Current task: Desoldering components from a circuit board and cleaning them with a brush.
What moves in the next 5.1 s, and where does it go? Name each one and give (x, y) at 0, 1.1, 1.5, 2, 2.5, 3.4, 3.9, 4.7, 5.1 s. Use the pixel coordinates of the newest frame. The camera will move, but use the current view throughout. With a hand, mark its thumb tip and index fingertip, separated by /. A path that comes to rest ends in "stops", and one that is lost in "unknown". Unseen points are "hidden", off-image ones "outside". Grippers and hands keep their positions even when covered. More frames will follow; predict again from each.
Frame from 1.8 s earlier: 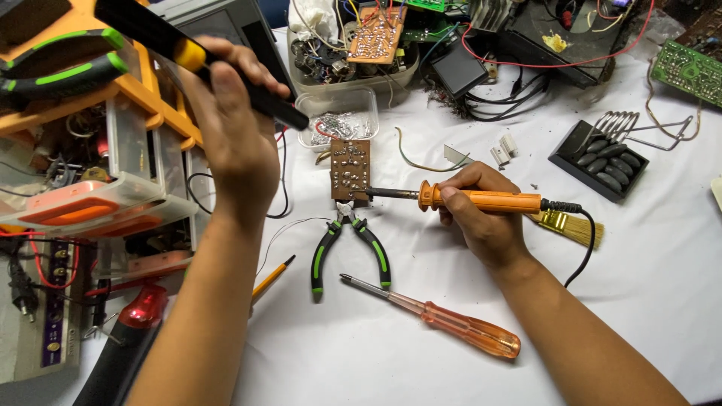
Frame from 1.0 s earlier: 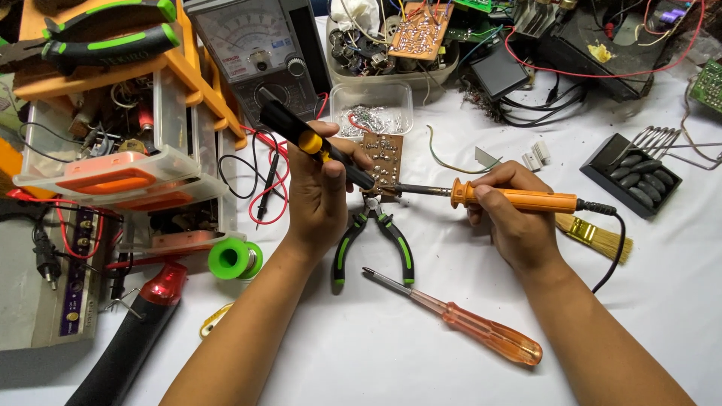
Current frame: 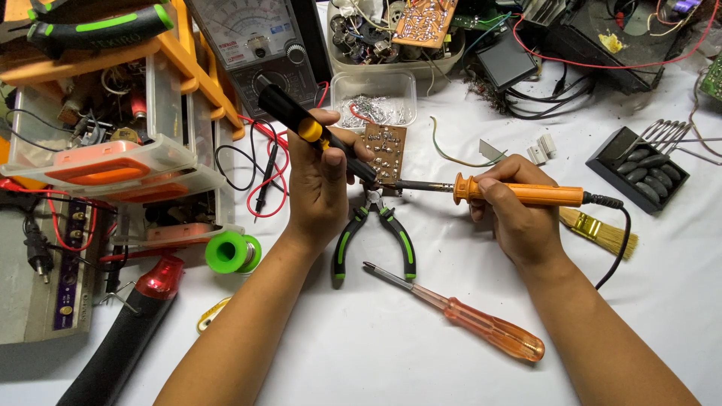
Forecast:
black and yellow desoldering pump: (320, 135) (317, 133) (316, 133) (317, 135) (316, 133) (320, 137) (345, 154) (321, 148) (292, 113)
orange soldering iron: (490, 191) (489, 192) (489, 191) (491, 191) (488, 191) (491, 190) (491, 190) (515, 181) (512, 181)
left hand: (329, 155)/(337, 123) (325, 152)/(332, 120) (325, 152)/(331, 120) (325, 155)/(331, 122) (326, 154)/(333, 121) (329, 157)/(335, 125) (361, 172)/(362, 137) (337, 164)/(327, 121) (263, 123)/(313, 108)
right hand: (485, 180)/(479, 185) (485, 178)/(480, 183) (485, 180)/(481, 185) (488, 179)/(482, 184) (485, 177)/(479, 183) (488, 180)/(481, 187) (488, 180)/(481, 186) (515, 170)/(511, 181) (513, 171)/(510, 179)

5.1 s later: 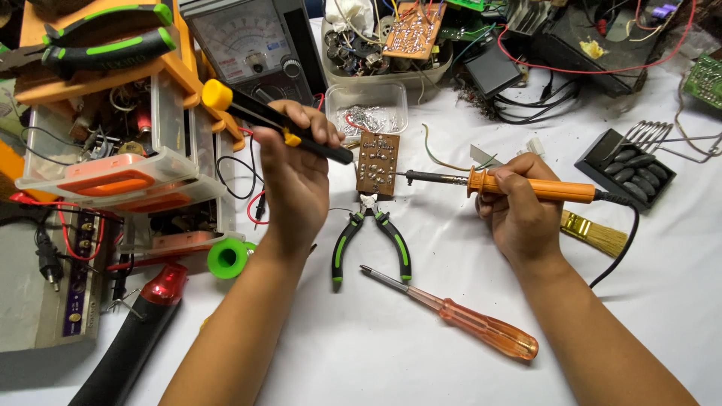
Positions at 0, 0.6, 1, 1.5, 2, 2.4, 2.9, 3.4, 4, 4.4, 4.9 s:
black and yellow desoldering pump: (284, 125) (291, 33) (309, 19) (289, 20) (276, 25) (238, 59) (235, 64) (226, 79) (192, 85) (146, 82) (137, 80)
orange soldering iron: (500, 184) (510, 184) (509, 181) (508, 178) (509, 179) (582, 176) outside outside outside stops
left hand: (257, 135)/(305, 120) outside/(302, 47) outside outside/(298, 4) (244, 0)/(273, 4) (216, 43)/(221, 35) (208, 55)/(216, 43) (182, 73)/(196, 57) (125, 77)/(153, 55) (65, 74)/(95, 42) (74, 70)/(93, 33)
right hand: (500, 175)/(498, 182) (500, 175)/(500, 187) (501, 175)/(500, 188) (500, 176)/(500, 186) (500, 177)/(500, 185) (561, 162)/(560, 172) outside outside outside/(706, 246) (324, 157)/(329, 104) (313, 128)/(318, 131)

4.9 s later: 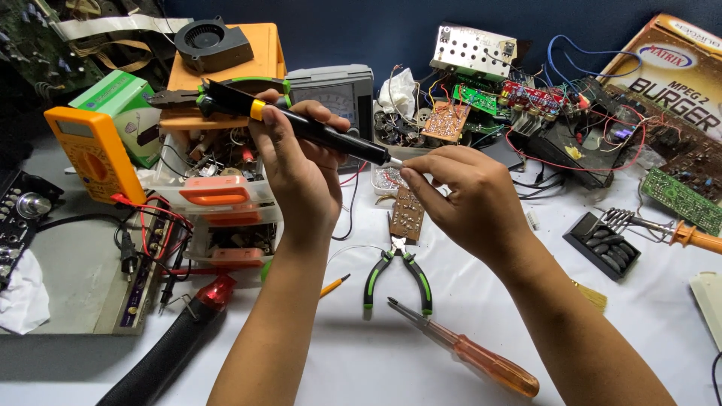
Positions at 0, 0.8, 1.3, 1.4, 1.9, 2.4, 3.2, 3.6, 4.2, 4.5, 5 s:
black and yellow desoldering pump: (302, 126) (335, 132) (378, 158) (381, 161) (389, 163) (386, 163) (397, 179) (406, 178) (406, 171) (419, 146) (383, 157)
left hand: (269, 115)/(279, 95) (305, 124)/(315, 105) (351, 128)/(378, 119) (354, 129)/(383, 119) (377, 140)/(400, 124) (372, 139)/(397, 121) (348, 134)/(410, 164) (390, 156)/(415, 115) (397, 157)/(392, 95) (412, 158)/(421, 112) (362, 133)/(388, 110)
right hand: (404, 172)/(405, 175) (407, 177)/(391, 155) (418, 245)/(411, 212) (416, 249)/(407, 214) (414, 251)/(404, 222) (414, 251)/(402, 222) (425, 222)/(422, 196) (432, 220)/(429, 192) (436, 221)/(431, 192) (431, 219)/(430, 192) (410, 247)/(409, 207)

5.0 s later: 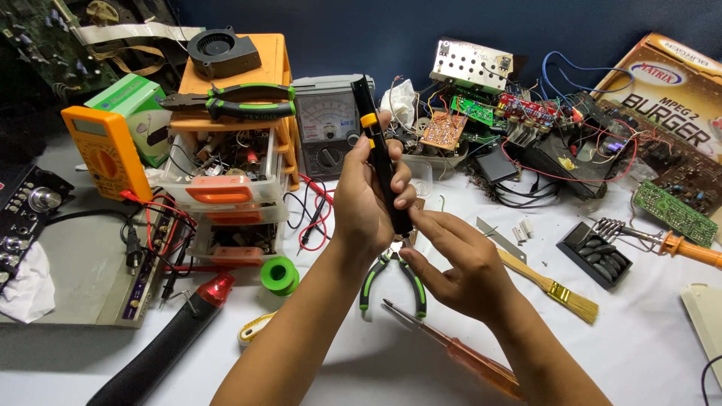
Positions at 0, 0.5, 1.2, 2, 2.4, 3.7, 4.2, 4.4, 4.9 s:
black and yellow desoldering pump: (381, 160) (386, 163) (385, 162) (409, 145) (395, 133) (372, 181) (370, 257) (380, 264) (382, 282)
left hand: (363, 137)/(387, 116) (373, 144)/(400, 131) (386, 167)/(399, 124) (419, 170)/(405, 117) (416, 157)/(399, 117) (386, 176)/(373, 160) (357, 247)/(369, 245) (368, 252)/(385, 259) (377, 258)/(398, 272)
right hand: (405, 247)/(405, 208) (408, 251)/(403, 216) (414, 248)/(410, 212) (429, 223)/(430, 191) (434, 208)/(451, 212) (452, 233)/(459, 196) (435, 295)/(431, 278) (428, 306)/(433, 288) (403, 320)/(402, 308)

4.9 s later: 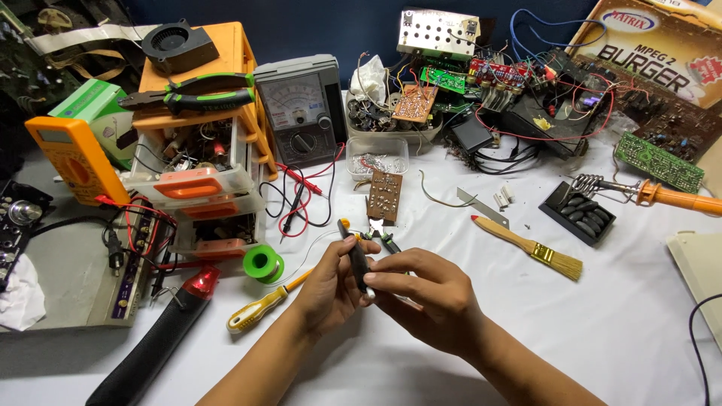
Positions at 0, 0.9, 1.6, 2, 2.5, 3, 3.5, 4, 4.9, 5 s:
black and yellow desoldering pump: (357, 259) (316, 238) (335, 240) (334, 240) (333, 229) (348, 238) (343, 224) (339, 198) (355, 192) (357, 186)
left hand: (354, 238)/(378, 249) (337, 247)/(334, 213) (354, 253)/(359, 231) (358, 255)/(359, 237) (352, 248)/(354, 228) (353, 269)/(377, 258) (352, 254)/(368, 239) (362, 223)/(357, 200) (387, 209)/(381, 192) (382, 204)/(385, 183)
right hand: (374, 293)/(370, 281) (384, 245)/(370, 228) (390, 267)/(385, 256) (391, 266)/(386, 259) (384, 272)/(378, 264) (390, 324)/(376, 339) (379, 302)/(384, 319) (378, 265)/(392, 275) (391, 243)/(386, 245) (395, 243)/(389, 249)

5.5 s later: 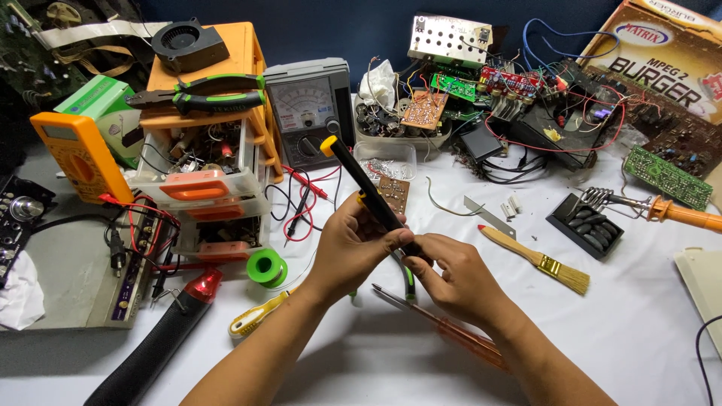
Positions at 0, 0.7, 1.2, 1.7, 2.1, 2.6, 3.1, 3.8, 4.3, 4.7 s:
left hand: (409, 237)/(392, 211) (411, 233)/(405, 212) (414, 239)/(401, 213) (401, 235)/(406, 199) (400, 233)/(403, 189) (403, 236)/(398, 191) (402, 240)/(397, 195) (408, 238)/(404, 210) (406, 234)/(403, 202) (401, 242)/(400, 199)
right hand: (406, 252)/(403, 256) (404, 258)/(409, 272) (405, 257)/(406, 270) (409, 259)/(403, 261) (409, 259)/(404, 262) (409, 254)/(404, 257) (411, 257)/(402, 255) (412, 252)/(403, 246) stops

